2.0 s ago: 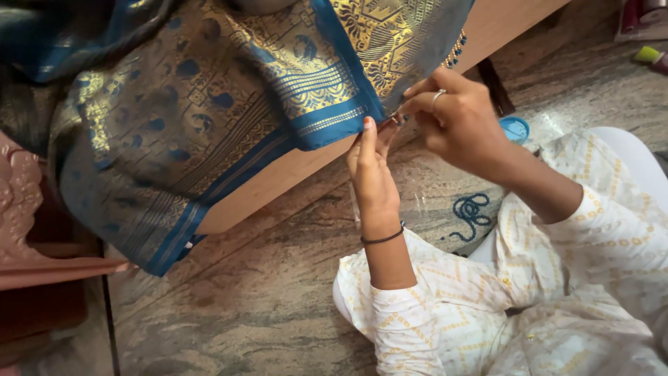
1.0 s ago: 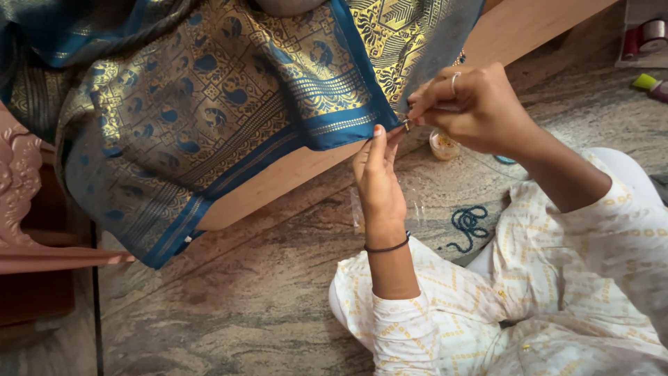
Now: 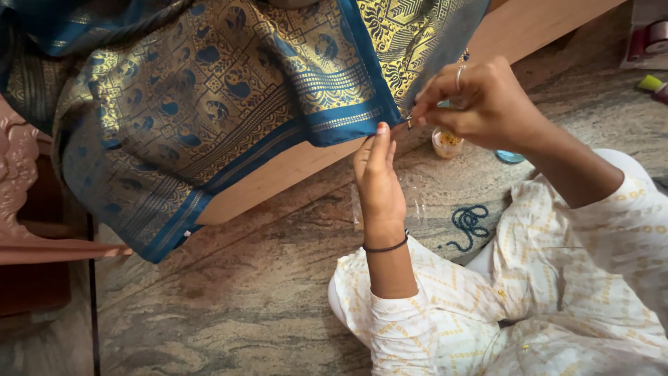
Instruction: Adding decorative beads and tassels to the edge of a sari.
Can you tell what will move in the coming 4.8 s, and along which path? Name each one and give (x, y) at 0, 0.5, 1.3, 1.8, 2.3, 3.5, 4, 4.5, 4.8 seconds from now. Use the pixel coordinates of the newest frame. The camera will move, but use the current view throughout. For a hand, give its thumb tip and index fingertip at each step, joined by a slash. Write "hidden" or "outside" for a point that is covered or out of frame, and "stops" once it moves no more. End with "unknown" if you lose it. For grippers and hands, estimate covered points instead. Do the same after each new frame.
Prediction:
blue and gold sari: (239, 91) (238, 94) (235, 93) (240, 93) (226, 96) stops
left hand: (380, 131)/(396, 127) (386, 131)/(399, 137) (385, 128)/(403, 134) (386, 129)/(399, 132) (404, 131)/(401, 122) (378, 137)/(392, 138) (372, 137)/(391, 136) stops

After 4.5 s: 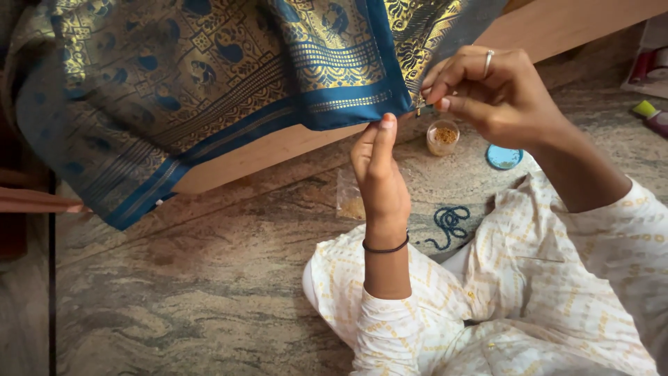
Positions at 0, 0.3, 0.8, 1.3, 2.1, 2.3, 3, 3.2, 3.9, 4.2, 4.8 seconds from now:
needle with dark thread: (422, 108) (420, 107) (414, 111) (421, 109) (416, 108) (415, 108) (415, 108) (413, 109) (408, 107) (416, 103) (421, 105)
left hand: (386, 118)/(406, 119) (387, 122)/(404, 116) (393, 122)/(409, 123) (395, 122)/(411, 120) (391, 121)/(406, 117) (391, 122)/(407, 119) (391, 121)/(405, 117) (387, 120)/(401, 117) (392, 120)/(402, 115) (388, 114)/(399, 107) (396, 113)/(409, 108)

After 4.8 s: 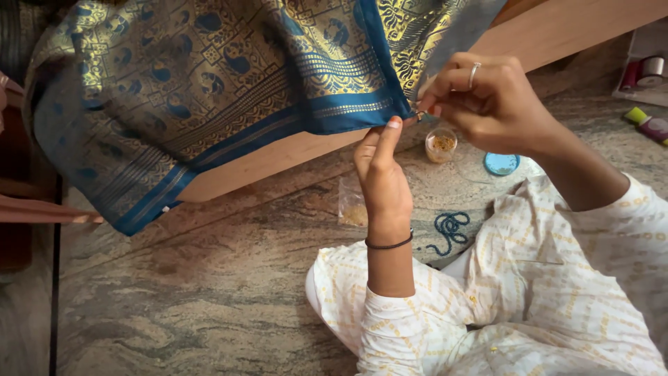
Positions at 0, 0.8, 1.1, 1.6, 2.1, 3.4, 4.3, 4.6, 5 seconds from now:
needle with dark thread: (416, 115) (415, 115) (410, 114) (412, 118) (409, 115) (425, 73) hidden hidden hidden
left hand: (393, 123)/(405, 118) (394, 124)/(401, 117) (391, 124)/(398, 117) (391, 123)/(398, 117) (402, 120)/(407, 114) (426, 80)/(417, 76) (422, 70)/(406, 68) stops
right hand: (437, 104)/(432, 105) (431, 111)/(424, 108) (430, 109)/(427, 97) (427, 113)/(423, 87) (419, 119)/(417, 108) (430, 79)/(426, 63) (426, 64)/(430, 58) (424, 67)/(426, 60) (423, 68)/(425, 63)

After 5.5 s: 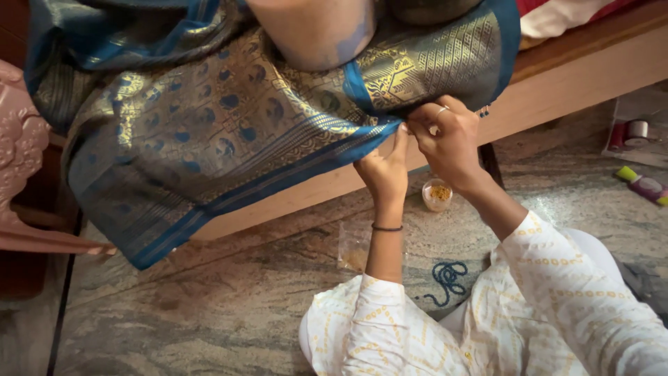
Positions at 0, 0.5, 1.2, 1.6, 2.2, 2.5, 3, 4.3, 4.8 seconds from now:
needle with dark thread: hidden hidden (403, 127) (389, 164) (388, 166) (387, 166) hidden (379, 330) (408, 205)
left hand: (404, 123)/(391, 121) (406, 121)/(389, 123) (408, 130)/(392, 131) (406, 170)/(401, 169) (399, 162)/(389, 163) (403, 165)/(395, 164) (399, 172)/(388, 174) (362, 185)/(372, 180) (368, 177)/(369, 183)
right hand: (409, 120)/(412, 114) (412, 122)/(413, 117) (413, 124)/(410, 115) (399, 157)/(398, 157) (388, 153)/(385, 151) (404, 158)/(396, 162) (362, 155)/(362, 152) outside (408, 236)/(414, 221)

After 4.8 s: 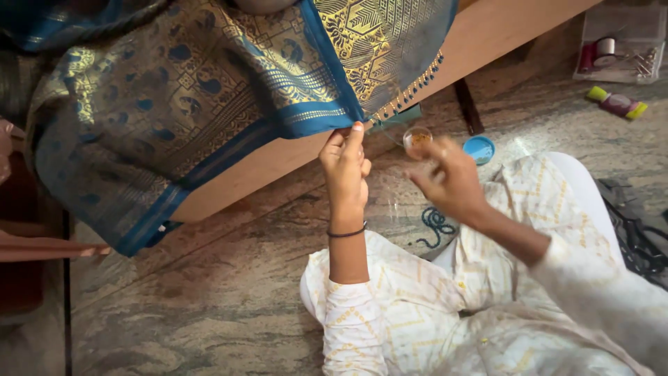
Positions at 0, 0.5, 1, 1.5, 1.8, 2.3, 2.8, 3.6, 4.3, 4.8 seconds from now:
blue and gold sari: (207, 86) (204, 86) (210, 96) (210, 96) (210, 96) (204, 97) (205, 104) (207, 90) (213, 81) (216, 80)
needle with dark thread: (402, 144) (393, 192) (392, 205) (401, 215) (408, 209) (419, 200) hidden hidden hidden hidden
left hand: (358, 126)/(361, 133) (355, 137)/(351, 145) (393, 230)/(389, 237) (431, 257)/(425, 263) (387, 199)/(360, 183) (339, 132)/(348, 139) (345, 130)/(354, 122) (355, 114)/(372, 113) (354, 120)/(372, 117) (361, 120)/(379, 115)
right hand: (407, 177)/(410, 162) (432, 218)/(398, 175) (388, 176)/(382, 130) (391, 174)/(383, 162) (435, 76)/(422, 82) (458, 63)/(458, 62) (490, 47)/(490, 52) (475, 83)/(477, 80) (387, 122)/(386, 115) (396, 139)/(388, 124)

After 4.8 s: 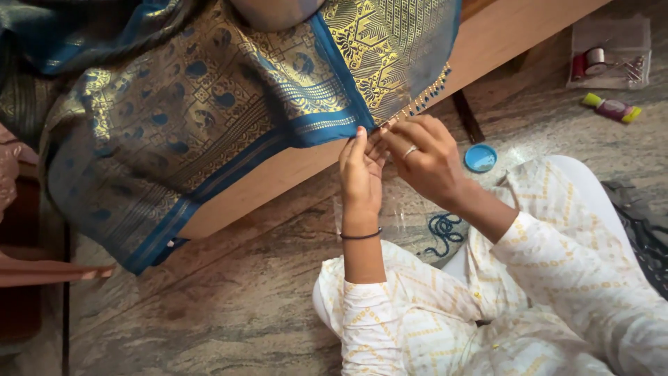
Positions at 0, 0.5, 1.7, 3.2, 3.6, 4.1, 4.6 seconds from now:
blue and gold sari: (219, 98) (224, 98) (211, 114) (205, 101) stops
needle with dark thread: hidden (375, 140) (360, 123) (380, 181) (335, 193) (471, 217) (477, 265)
left hand: (357, 130)/(375, 125) (373, 145)/(380, 145) (350, 117)/(341, 107) (402, 220)/(415, 213) (325, 241)/(340, 232) (315, 256)/(330, 247) (386, 301)/(395, 293)
right hand: (392, 147)/(384, 132) (389, 123)/(382, 127) (376, 111)/(370, 122) (462, 170)/(449, 169) (504, 261)/(495, 255) (566, 169)/(574, 170) (568, 197)/(555, 190)

